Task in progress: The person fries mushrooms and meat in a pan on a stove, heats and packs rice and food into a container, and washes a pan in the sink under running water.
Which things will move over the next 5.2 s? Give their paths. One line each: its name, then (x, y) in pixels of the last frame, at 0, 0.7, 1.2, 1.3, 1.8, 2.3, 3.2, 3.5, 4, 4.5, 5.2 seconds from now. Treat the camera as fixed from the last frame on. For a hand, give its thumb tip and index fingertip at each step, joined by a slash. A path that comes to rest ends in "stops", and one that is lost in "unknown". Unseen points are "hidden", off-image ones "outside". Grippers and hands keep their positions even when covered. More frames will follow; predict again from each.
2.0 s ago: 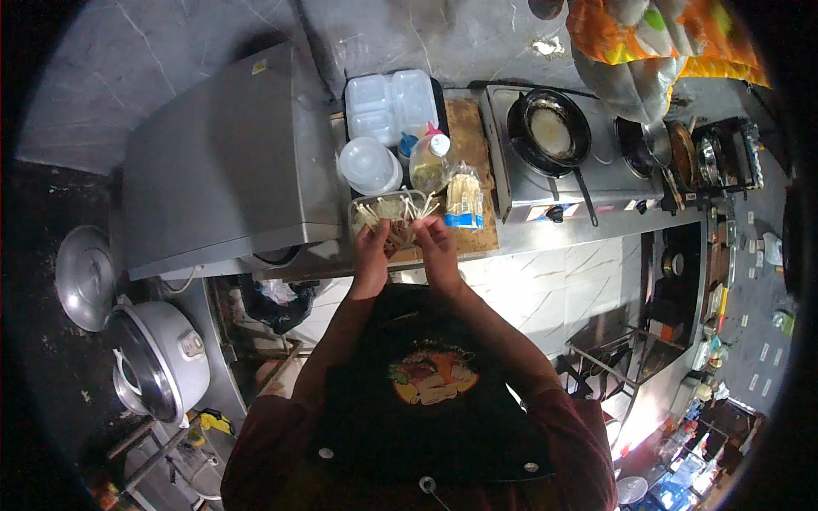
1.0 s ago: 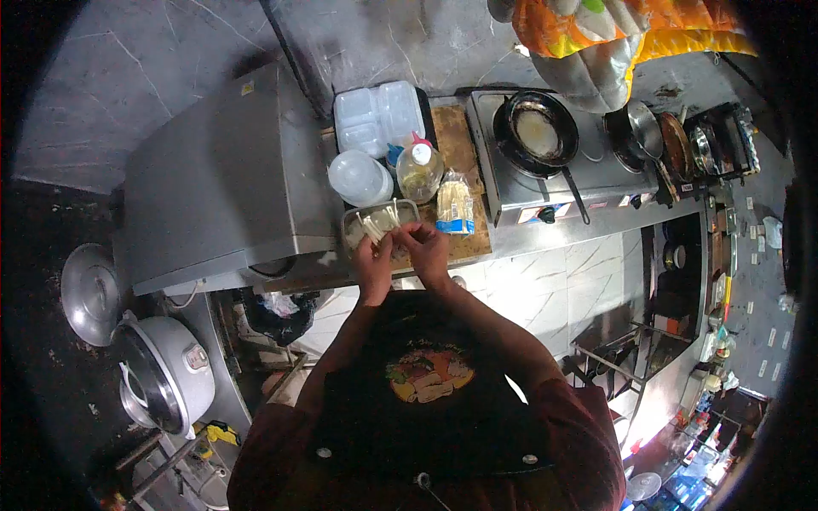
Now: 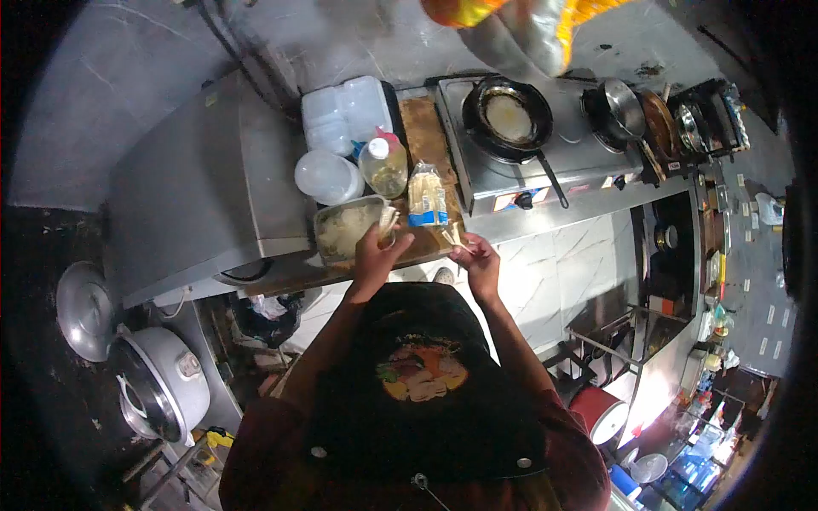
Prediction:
bunch of enoki mushrooms: (387, 224) (437, 210) (443, 192) (435, 187) (397, 204) (406, 214) (324, 265) (327, 263) (338, 271) (374, 314) (348, 311)
clear and blue enoki mushroom packet: (427, 197) (432, 192) (444, 209) (445, 210) (416, 222) (424, 216) (354, 223) stops
left hand: (408, 238)/(398, 230) (436, 211)/(429, 207) (448, 203)/(438, 205) (447, 201)/(437, 205) (408, 218)/(400, 221) (418, 223)/(411, 226) (331, 272)/(331, 285) (333, 274)/(338, 278) (347, 280)/(354, 290) (388, 322)/(394, 322) (360, 315)/(367, 315)
right hand: (458, 248)/(463, 237) (448, 227)/(447, 223) (455, 212)/(458, 213) (454, 207)/(457, 206) (428, 228)/(419, 213) (422, 233)/(421, 216) (369, 237)/(361, 224) (429, 230)/(432, 225) (500, 102)/(515, 74) (499, 99)/(507, 71) (370, 252)/(357, 248)

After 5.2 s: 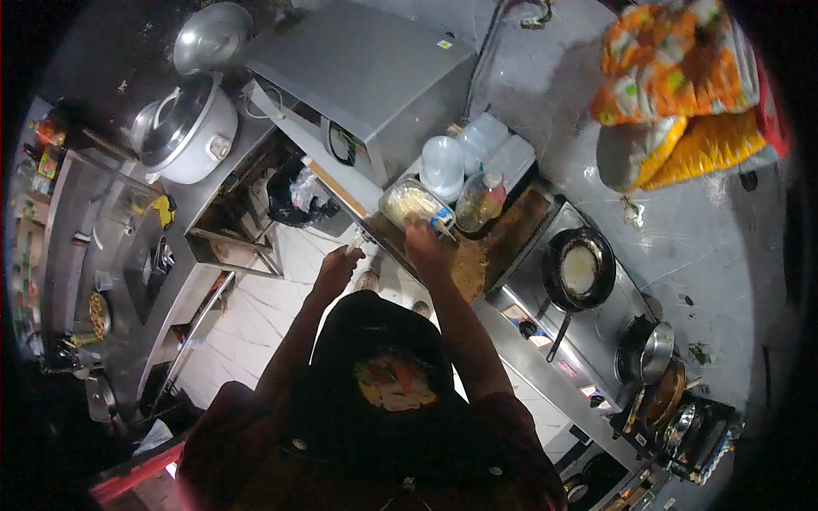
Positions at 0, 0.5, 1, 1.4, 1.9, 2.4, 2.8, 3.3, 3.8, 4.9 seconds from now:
bunch of enoki mushrooms: (355, 241) (334, 217) (344, 208) (373, 209) (391, 213) (380, 205) (358, 209) (341, 207) (375, 202) (399, 198)
left hand: (358, 252)/(360, 259) (333, 227)/(335, 233) (338, 218)/(341, 227) (369, 219)/(367, 228) (389, 222)/(388, 234) (375, 219)/(376, 229) (350, 222)/(355, 226) (336, 219)/(340, 223) (365, 218)/(365, 221) (385, 223)/(396, 213)
right hand: (410, 234)/(407, 222) (407, 226)/(403, 221) (412, 219)/(413, 213) (527, 261)/(529, 254) (597, 268)/(603, 259) (598, 270)/(601, 266) (417, 227)/(408, 212) (412, 232)/(406, 223) (447, 228)/(449, 224) (540, 263)/(541, 262)

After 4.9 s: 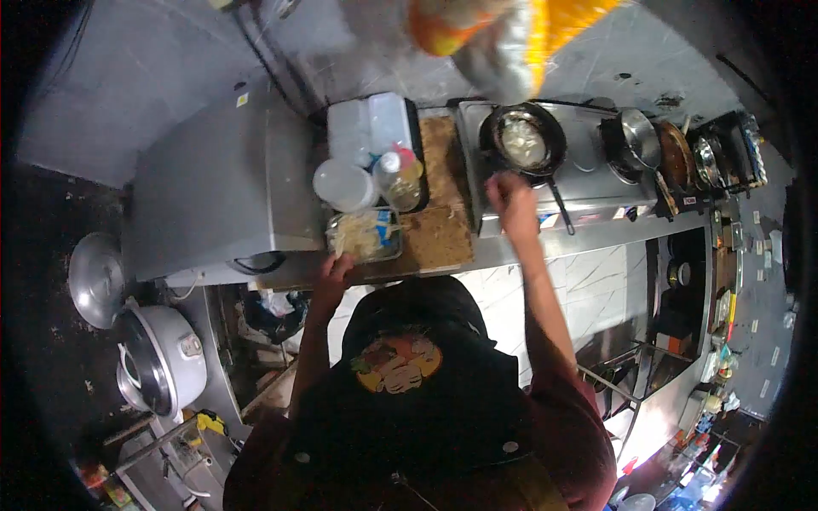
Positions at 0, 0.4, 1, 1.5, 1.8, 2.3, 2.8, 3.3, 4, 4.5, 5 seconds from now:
bunch of enoki mushrooms: (340, 245) (339, 234) (335, 226) (339, 229) (339, 228) (337, 225) (340, 227) (343, 231) (427, 233) (468, 198) (326, 236)
left hand: (352, 273)/(351, 257) (343, 246)/(349, 252) (338, 240)/(345, 244) (341, 242)/(348, 248) (343, 242)/(347, 249) (342, 241)/(344, 240) (343, 244)/(340, 234) (346, 244)/(347, 250) (426, 247)/(432, 250) (473, 214)/(474, 221) (333, 249)/(343, 251)
right hand: (493, 184)/(493, 181) (360, 259)/(361, 255) (375, 244)/(377, 240) (539, 137)/(538, 131) (542, 134)/(537, 125) (518, 158)/(519, 150) (348, 254)/(351, 249) (374, 255)/(370, 247) (548, 146)/(543, 139) (551, 137)/(549, 129) (399, 251)/(390, 241)

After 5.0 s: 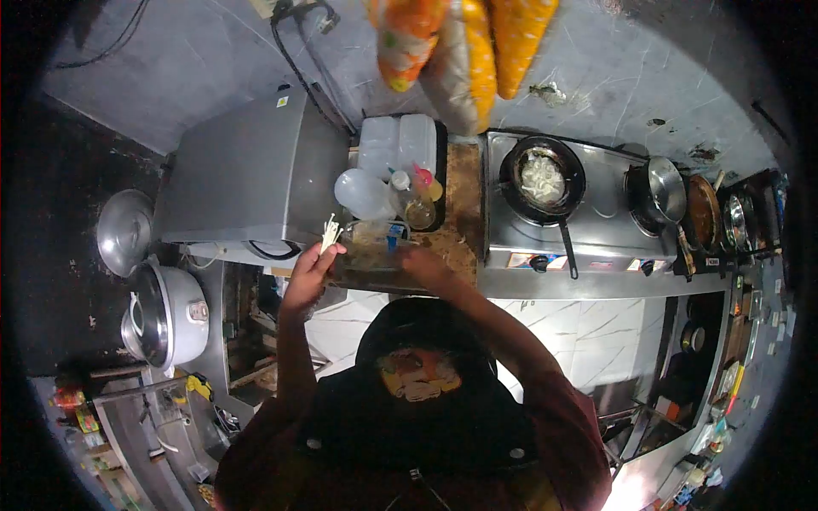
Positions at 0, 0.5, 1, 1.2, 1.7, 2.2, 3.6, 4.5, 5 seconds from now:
bunch of enoki mushrooms: (330, 236) (357, 247) (359, 230) (356, 228) (362, 243) (375, 237) (544, 169) (548, 178) (548, 178)
left hand: (334, 249)/(343, 253) (346, 263)/(350, 271) (357, 240)/(365, 248) (357, 242)/(363, 246) (365, 259)/(369, 263) (381, 246)/(389, 253) (506, 236)/(506, 234) (673, 352)/(684, 335) (714, 331)/(718, 329)
right hand: (400, 265)/(394, 254) (366, 266)/(369, 261) (364, 265)/(366, 258) (355, 257)/(357, 251) (368, 264)/(369, 259) (375, 256)/(374, 255) (579, 155)/(582, 154) (667, 365)/(671, 361) (683, 372)/(678, 378)

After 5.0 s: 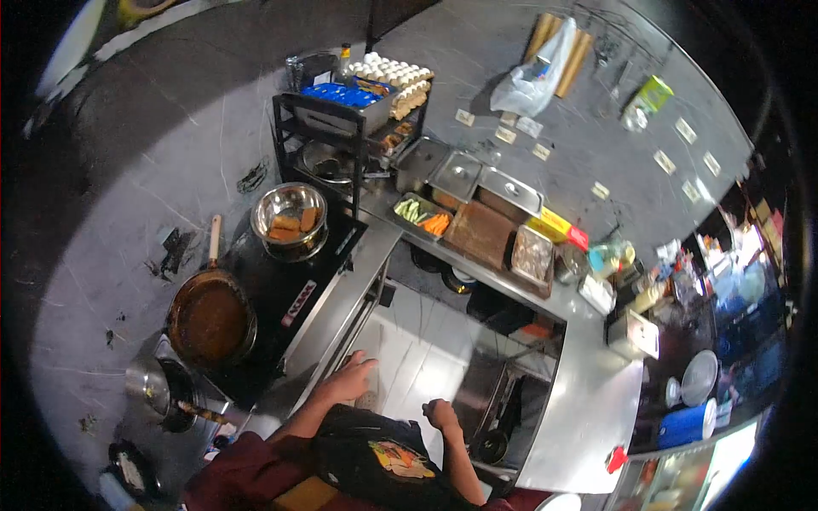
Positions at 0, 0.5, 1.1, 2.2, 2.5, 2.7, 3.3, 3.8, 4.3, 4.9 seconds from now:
long metal spatula: hidden (371, 182) hidden (435, 205) (263, 391) (205, 472) (122, 488) outside (124, 503) (126, 506)
left hand: (362, 378)/(374, 357) (416, 207)/(415, 199) (387, 162)/(383, 156) (390, 417)/(386, 424) outside outside outside outside stops
right hand: (424, 405)/(430, 410) (383, 178)/(375, 191) (391, 188)/(389, 191) (440, 267)/(437, 272) (345, 409)/(342, 406) (267, 474)/(263, 467) (137, 487)/(125, 477) outside (139, 508)/(129, 500) outside/(134, 506)

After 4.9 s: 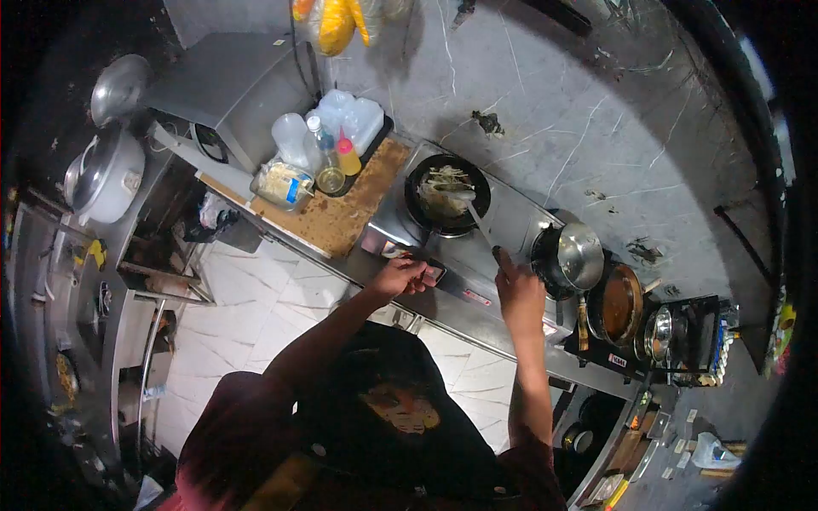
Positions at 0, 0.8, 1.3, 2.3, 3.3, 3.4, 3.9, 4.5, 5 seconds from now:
long metal spatula: (477, 218) (490, 185) (475, 183) (474, 201) (458, 205) (457, 201) (457, 211) (473, 228) (463, 230)
left hand: (424, 262)/(431, 272) (395, 244)/(401, 261) (395, 238)/(392, 261) (408, 261)/(407, 263) (410, 249)/(411, 267) (409, 249)/(410, 266) (411, 247)/(410, 265) (418, 244)/(413, 255) (414, 237)/(411, 253)
right hand: (503, 274)/(503, 251) (538, 209)/(529, 193) (512, 200)/(497, 190) (510, 225)/(494, 208) (478, 242)/(478, 227) (476, 246)/(480, 235) (474, 266)/(473, 247) (474, 269)/(481, 251) (458, 283)/(459, 274)

